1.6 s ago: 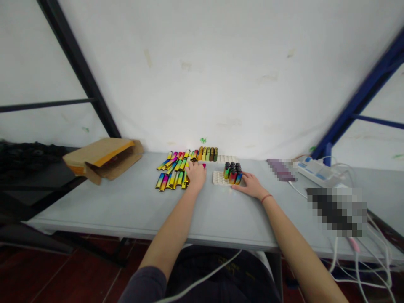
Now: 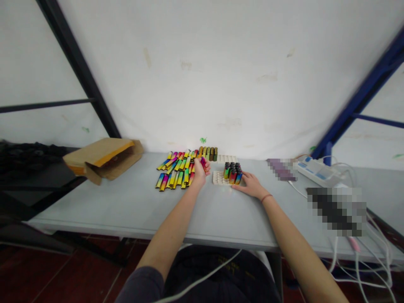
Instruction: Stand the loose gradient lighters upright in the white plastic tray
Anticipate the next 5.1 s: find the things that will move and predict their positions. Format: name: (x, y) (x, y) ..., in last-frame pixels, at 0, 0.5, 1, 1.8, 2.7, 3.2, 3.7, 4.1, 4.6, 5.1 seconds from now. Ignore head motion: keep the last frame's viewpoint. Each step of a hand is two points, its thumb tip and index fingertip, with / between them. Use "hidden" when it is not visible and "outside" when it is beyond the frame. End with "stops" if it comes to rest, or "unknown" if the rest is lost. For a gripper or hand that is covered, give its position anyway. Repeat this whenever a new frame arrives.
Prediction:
magenta gradient lighter: (203, 164) (203, 163) (212, 167) (225, 173) stops
green gradient lighter: (186, 177) (186, 177) (186, 177) (186, 177) (186, 177) (192, 167) (197, 157) (205, 159) (207, 165) (206, 166)

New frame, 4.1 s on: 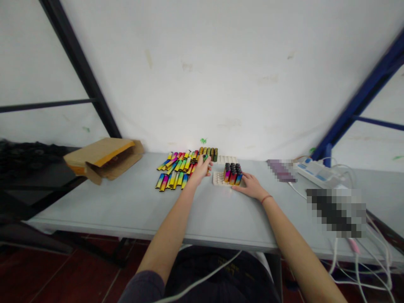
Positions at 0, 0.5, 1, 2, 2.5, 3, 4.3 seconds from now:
green gradient lighter: (206, 159) (207, 165) (206, 166) (206, 163) (213, 160) (226, 177) (227, 177)
red gradient lighter: (191, 179) (191, 179) (191, 179) (191, 179) (191, 179) hidden (199, 177)
left hand: (212, 156)/(210, 158) (207, 153)/(209, 160) (207, 156)/(208, 161) (207, 158)/(208, 162) (216, 159)/(217, 159) (229, 177)/(230, 174) (204, 178)/(199, 175)

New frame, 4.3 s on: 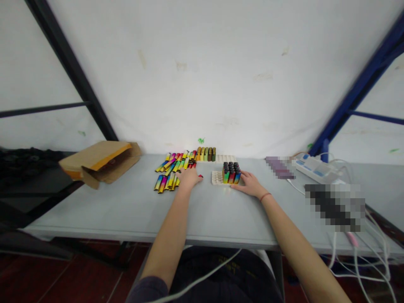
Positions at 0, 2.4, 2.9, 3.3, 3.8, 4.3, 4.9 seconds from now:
red gradient lighter: (198, 177) hidden (207, 163) (211, 165) (216, 166) (219, 169) (220, 169)

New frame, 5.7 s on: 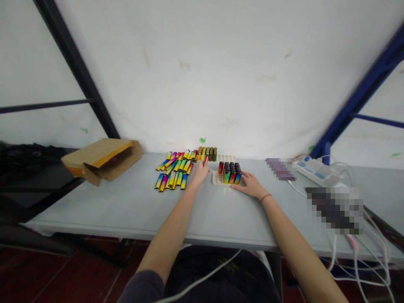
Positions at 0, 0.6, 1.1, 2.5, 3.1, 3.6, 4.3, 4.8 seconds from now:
red gradient lighter: (205, 161) (211, 167) (206, 164) (213, 161) (221, 170) stops
red gradient lighter: (190, 168) (190, 168) (190, 168) (190, 168) (190, 168) (190, 168) (190, 167) (201, 166)
left hand: (208, 164)/(209, 162) (213, 157)/(215, 161) (204, 156)/(208, 163) (216, 161)/(217, 162) (222, 170)/(224, 165) (218, 168)/(221, 160) (198, 170)/(196, 168) (200, 169)/(203, 167)

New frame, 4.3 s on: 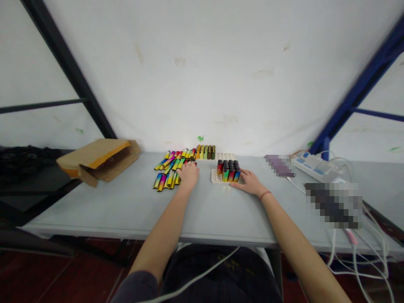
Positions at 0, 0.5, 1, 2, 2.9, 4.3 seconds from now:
red gradient lighter: (189, 166) (200, 165) (208, 167) (205, 168) (207, 168) (220, 170)
left hand: (197, 169)/(195, 167) (199, 168)/(202, 165) (205, 158)/(212, 163) (201, 162)/(206, 169) (205, 160)/(208, 165) (193, 167)/(194, 167)

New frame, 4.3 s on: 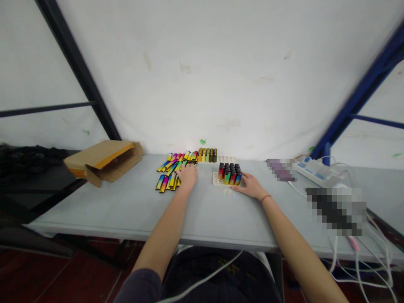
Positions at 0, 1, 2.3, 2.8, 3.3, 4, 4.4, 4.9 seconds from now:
yellow gradient lighter: (187, 167) (207, 168) (204, 169) (214, 167) (221, 172) stops
blue gradient lighter: (184, 182) (184, 182) (184, 182) (184, 182) (184, 182) (186, 180) (201, 170) (208, 169)
left hand: (195, 170)/(196, 169) (211, 165)/(209, 168) (200, 164)/(204, 171) (216, 163)/(217, 164) (220, 169)/(222, 166) (192, 177)/(197, 176) (200, 177)/(207, 171) (206, 164)/(208, 170)

